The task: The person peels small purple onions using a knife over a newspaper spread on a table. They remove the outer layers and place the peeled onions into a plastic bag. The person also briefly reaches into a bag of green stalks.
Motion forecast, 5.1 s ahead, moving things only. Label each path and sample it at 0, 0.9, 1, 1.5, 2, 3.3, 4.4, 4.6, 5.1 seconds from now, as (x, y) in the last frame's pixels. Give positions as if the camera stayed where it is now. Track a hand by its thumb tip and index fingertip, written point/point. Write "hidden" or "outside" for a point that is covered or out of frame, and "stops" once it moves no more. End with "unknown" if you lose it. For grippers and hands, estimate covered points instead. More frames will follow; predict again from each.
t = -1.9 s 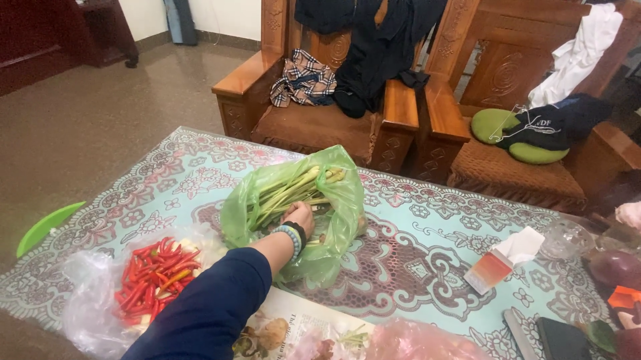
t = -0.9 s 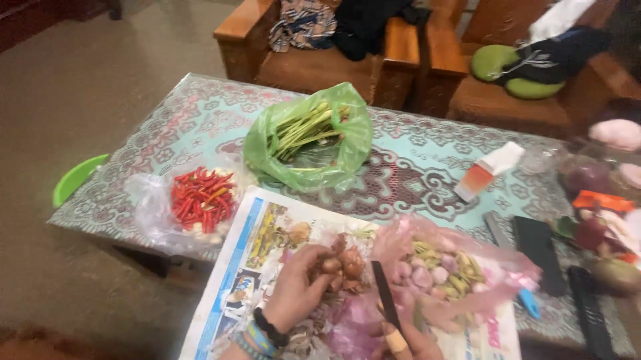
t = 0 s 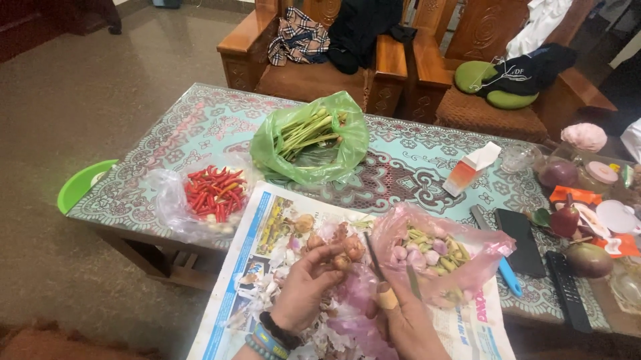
knife with dark blade and wooden handle: (379, 270) (399, 306) (402, 314) (384, 272) (396, 294) (362, 269) (367, 271) (349, 277) (344, 277)
small purple onion: (342, 262) (342, 276) (349, 278) (344, 267) (340, 261) (343, 272) (332, 263) (330, 258) (336, 266)
left hand: (342, 274)/(344, 248) (348, 288)/(343, 270) (358, 294)/(352, 275) (349, 277)/(347, 262) (340, 274)/(338, 255) (336, 279)/(346, 263) (328, 265)/(327, 252) (328, 262)/(326, 252) (340, 272)/(338, 263)
right hand: (382, 282)/(372, 265) (355, 289)/(351, 279) (360, 277)/(356, 283) (389, 270)/(379, 274) (356, 293)/(353, 263) (365, 269)/(362, 276) (370, 272)/(367, 286) (350, 291)/(353, 267) (345, 281)/(339, 262)

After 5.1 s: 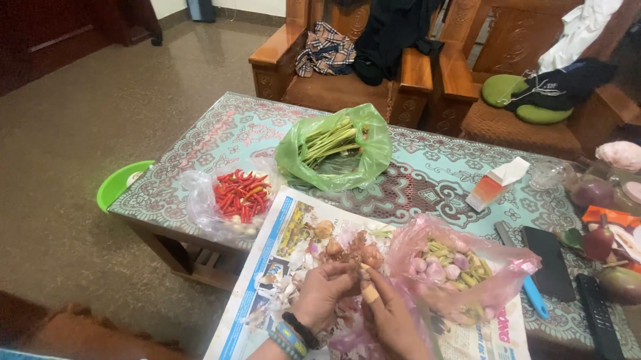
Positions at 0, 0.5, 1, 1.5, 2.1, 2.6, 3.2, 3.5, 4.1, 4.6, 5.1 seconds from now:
knife with dark blade and wooden handle: (363, 282) (360, 270) (364, 276) (367, 288) (365, 284) (382, 272) (363, 284) (361, 280) (357, 284) (377, 285) (372, 296)
small purple onion: (356, 271) (353, 266) (356, 267) (359, 275) (359, 274) (363, 278) (351, 280) (355, 281) (351, 282) (357, 281) (343, 280)
left hand: (359, 278)/(358, 268) (355, 268)/(356, 261) (355, 270)/(352, 256) (367, 286)/(364, 271) (360, 279)/(354, 265) (361, 283)/(367, 268) (353, 282)/(352, 272) (361, 288)/(360, 278) (358, 290)/(357, 276) (356, 284)/(356, 269) (346, 287)/(341, 278)
right hand: (364, 286)/(358, 267) (365, 283)/(359, 265) (367, 290)/(365, 263) (368, 272)/(355, 275) (367, 285)/(357, 282) (385, 270)/(373, 289) (360, 303)/(362, 269) (366, 296)/(361, 274) (361, 303)/(356, 277) (376, 287)/(366, 274) (377, 299)/(365, 278)

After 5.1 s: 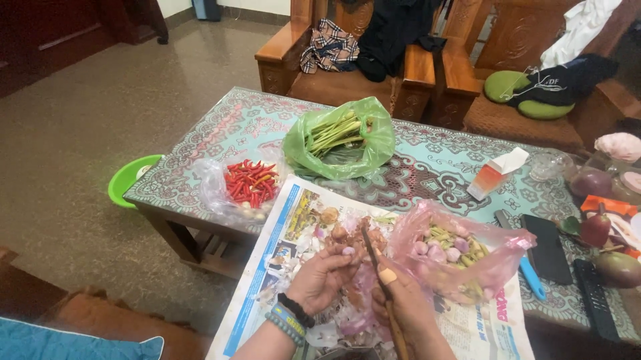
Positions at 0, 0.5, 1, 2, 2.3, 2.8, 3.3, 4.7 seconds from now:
knife with dark blade and wooden handle: (377, 268) (364, 272) (375, 276) (392, 274) (364, 275) (371, 267) (416, 256) (400, 259)
small purple onion: (350, 253) (355, 266) (359, 269) (358, 264) (349, 266) (358, 259) (346, 230) (334, 239)
left hand: (352, 259)/(348, 251) (361, 276)/(350, 264) (361, 274)/(355, 263) (353, 268)/(357, 250) (348, 272)/(350, 254) (365, 267)/(362, 251) (351, 236)/(348, 224) (344, 253)/(348, 229)
right hand: (381, 269)/(369, 253) (366, 289)/(363, 264) (378, 280)/(384, 311) (401, 271)/(399, 307) (371, 272)/(366, 289) (371, 263)/(364, 287) (420, 241)/(420, 266) (390, 272)/(386, 264)

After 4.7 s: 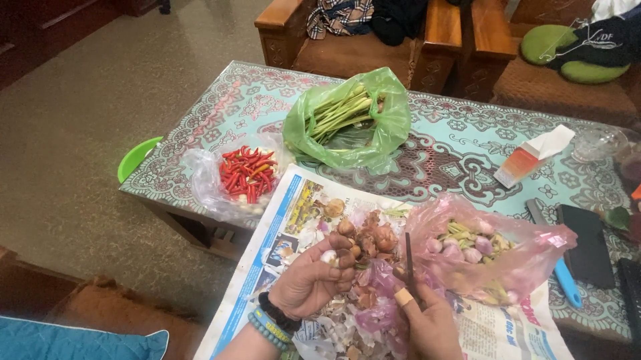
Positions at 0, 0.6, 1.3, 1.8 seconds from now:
knife with dark blade and wooden handle: (410, 272) (406, 274) (397, 272) (389, 284)
small purple onion: (330, 258) (328, 258) (332, 261) (330, 275)
left hand: (340, 276)/(347, 244) (338, 274)/(346, 243) (343, 281)/(348, 247) (362, 276)/(355, 255)
right hand: (398, 290)/(394, 277) (393, 293)/(389, 278) (400, 286)/(404, 259) (394, 304)/(390, 272)

